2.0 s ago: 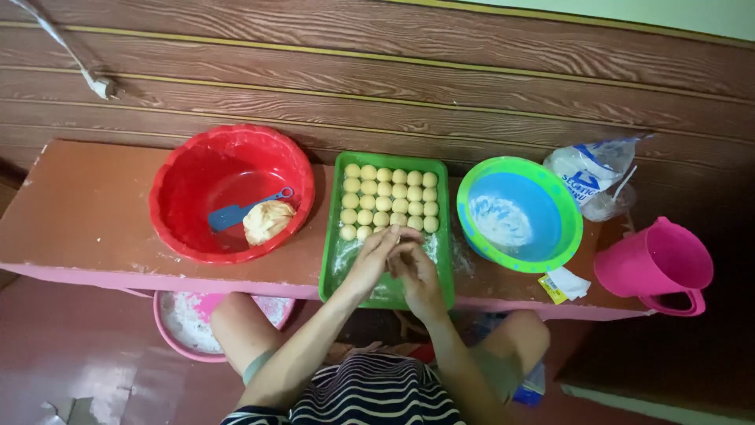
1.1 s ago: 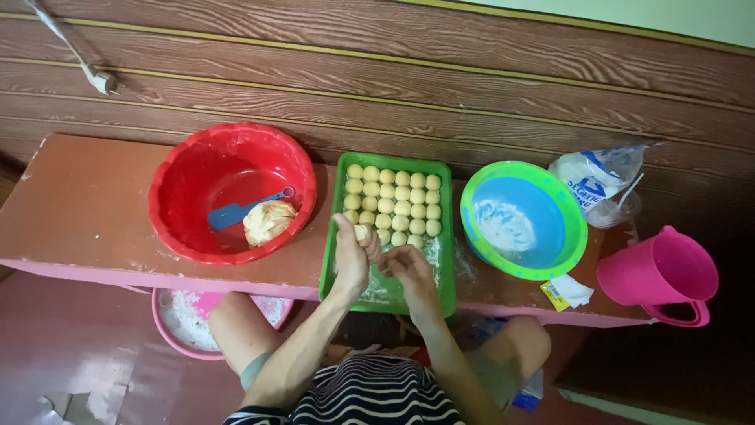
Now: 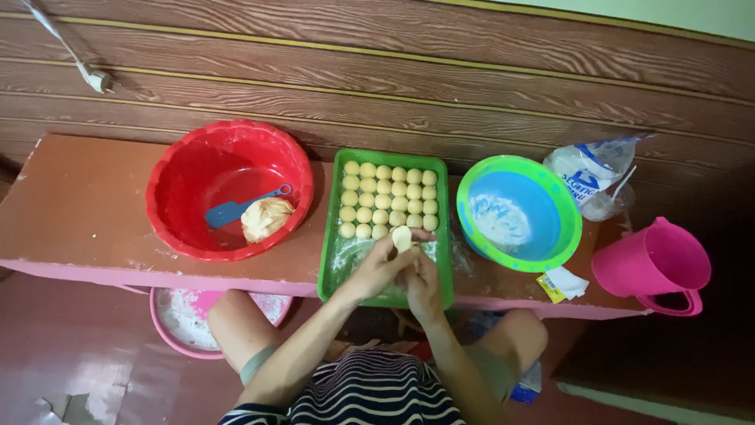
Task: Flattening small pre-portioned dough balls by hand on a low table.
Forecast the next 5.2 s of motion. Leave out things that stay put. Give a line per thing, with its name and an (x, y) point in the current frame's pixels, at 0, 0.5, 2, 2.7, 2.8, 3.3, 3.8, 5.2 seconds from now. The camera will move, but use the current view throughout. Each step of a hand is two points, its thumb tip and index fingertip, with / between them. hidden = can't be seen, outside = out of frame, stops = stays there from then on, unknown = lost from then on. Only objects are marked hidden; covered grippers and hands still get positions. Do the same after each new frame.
small pale yellow dough piece: (402, 238) (388, 249) hidden (406, 239) (406, 245) hidden hidden hidden
left hand: (421, 246)/(428, 240) (377, 222)/(406, 224) (399, 234)/(407, 203) (393, 222)/(412, 165) (432, 216)/(421, 158) (405, 193)/(395, 141) (395, 207)/(396, 156) (368, 218)/(391, 184)
right hand: (410, 255)/(394, 260) (389, 266)/(374, 259) (378, 234)/(408, 187) (431, 216)/(438, 154) (430, 210)/(436, 150) (430, 237)/(435, 169) (441, 235)/(431, 183) (400, 239)/(415, 162)

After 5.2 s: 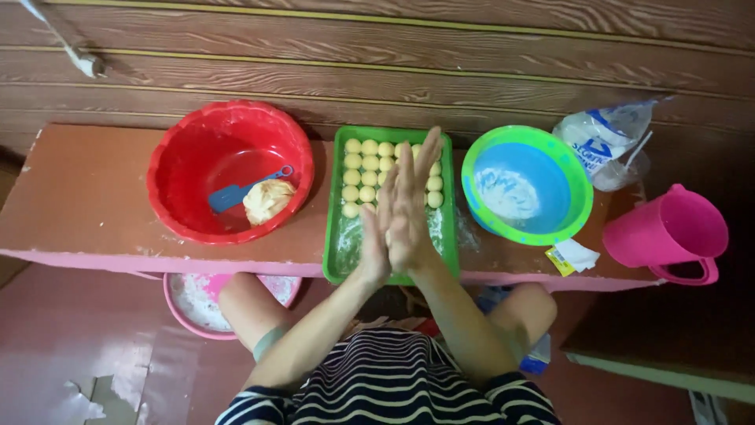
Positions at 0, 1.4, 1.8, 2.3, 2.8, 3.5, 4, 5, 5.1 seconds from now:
small pale yellow dough piece: hidden hidden (384, 253) (368, 240) (369, 241) (370, 242) (349, 244) (322, 247) (323, 247)
left hand: (364, 201)/(388, 165) (346, 213)/(383, 182) (337, 211)/(388, 186) (302, 200)/(354, 155) (313, 200)/(348, 162) (315, 187)/(350, 142) (376, 205)/(392, 189) (333, 230)/(338, 233) (334, 230)/(338, 233)
right hand: (397, 222)/(411, 139) (379, 252)/(397, 166) (389, 239)/(402, 155) (360, 250)/(363, 170) (356, 275)/(357, 198) (379, 267)/(365, 182) (371, 185)/(374, 139) (341, 256)/(349, 258) (361, 263)/(381, 261)

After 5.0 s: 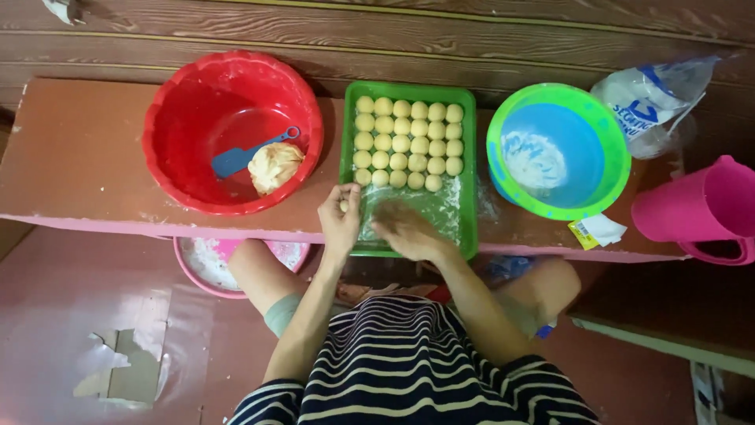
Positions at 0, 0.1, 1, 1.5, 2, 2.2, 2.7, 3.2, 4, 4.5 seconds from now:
small pale yellow dough piece: (344, 205) (345, 206) (347, 210) (346, 210) (346, 207) (351, 202) hidden hidden hidden (415, 210)
left hand: (356, 188)/(360, 190) (356, 187)/(360, 190) (359, 193)/(363, 194) (356, 193)/(363, 194) (354, 190)/(364, 193) (337, 178)/(345, 167) (382, 165)/(390, 130) (349, 160)/(403, 132) (381, 239)/(376, 154) (353, 176)/(404, 143)
right hand: (366, 216)/(372, 217) (389, 224)/(406, 220) (411, 223)/(438, 213) (387, 244)/(391, 241) (386, 223)/(398, 221) (425, 208)/(424, 203) (404, 229)/(394, 149) (414, 190)/(423, 127) (407, 207)/(418, 137) (437, 157)/(444, 114)

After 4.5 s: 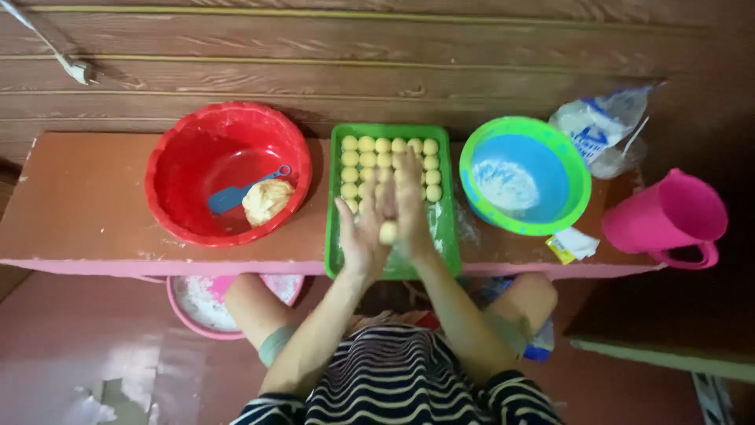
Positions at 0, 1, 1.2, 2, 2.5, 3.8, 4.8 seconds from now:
small pale yellow dough piece: (388, 233) (390, 246) (391, 245) (395, 249) (397, 250) (398, 238) (393, 238)
left hand: (329, 203)/(376, 172) (360, 234)/(361, 225) (362, 235)/(362, 225) (361, 231)/(363, 225) (360, 231)/(364, 227) (364, 233)/(366, 227) (367, 235)/(368, 229)
right hand: (404, 184)/(410, 145) (387, 252)/(389, 237) (389, 253)/(393, 235) (391, 243)/(424, 254) (395, 245)/(418, 252) (396, 238)/(425, 252) (394, 235)/(416, 255)

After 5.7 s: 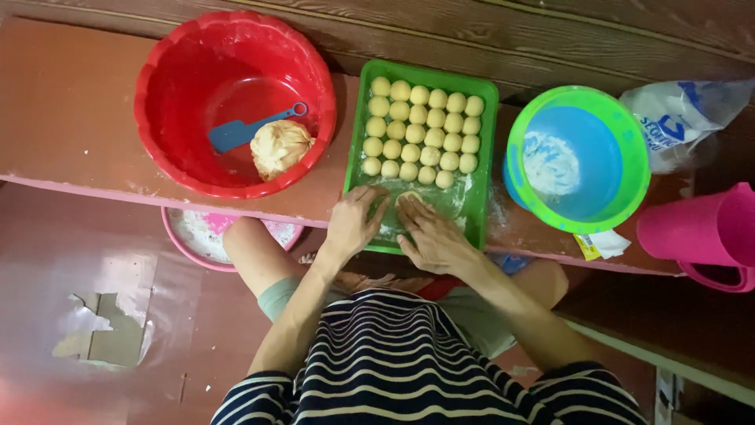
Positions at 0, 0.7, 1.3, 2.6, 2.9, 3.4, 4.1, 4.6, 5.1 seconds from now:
left hand: (387, 202)/(389, 195) (386, 201)/(387, 194) (387, 201)/(387, 195) (386, 199)/(389, 193) (387, 201)/(389, 194) (387, 200)/(389, 193) (386, 198)/(386, 191) (387, 198)/(385, 193) (404, 277)/(412, 216)
right hand: (395, 237)/(401, 210) (393, 233)/(404, 203) (408, 214)/(410, 203) (416, 203)/(441, 213) (415, 205)/(441, 216) (416, 206)/(414, 206) (409, 213)/(412, 219) (408, 221)/(409, 223) (441, 210)/(445, 214)

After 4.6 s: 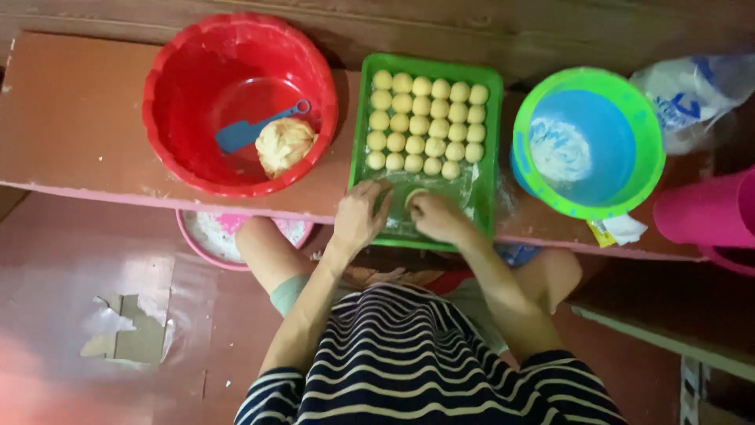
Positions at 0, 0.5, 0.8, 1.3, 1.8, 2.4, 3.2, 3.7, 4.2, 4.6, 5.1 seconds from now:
small pale yellow dough piece: (416, 201) (417, 208) (420, 209) (419, 211) (421, 207) (439, 211) (446, 208) stops
left hand: (393, 195)/(391, 190) (413, 273)/(419, 212) (406, 278)/(424, 214) (408, 278)/(429, 214) (420, 267)/(418, 208) (408, 224)/(400, 211) (402, 223)/(392, 213) stops
right hand: (415, 217)/(417, 220) (449, 205)/(453, 209) (450, 203)/(452, 211) (448, 202)/(451, 210) (444, 204)/(446, 199) (442, 214)/(450, 198) (433, 227)/(440, 216) (433, 216)/(437, 202) (438, 209)/(446, 198) (441, 211)/(445, 224) (433, 208)/(436, 216)

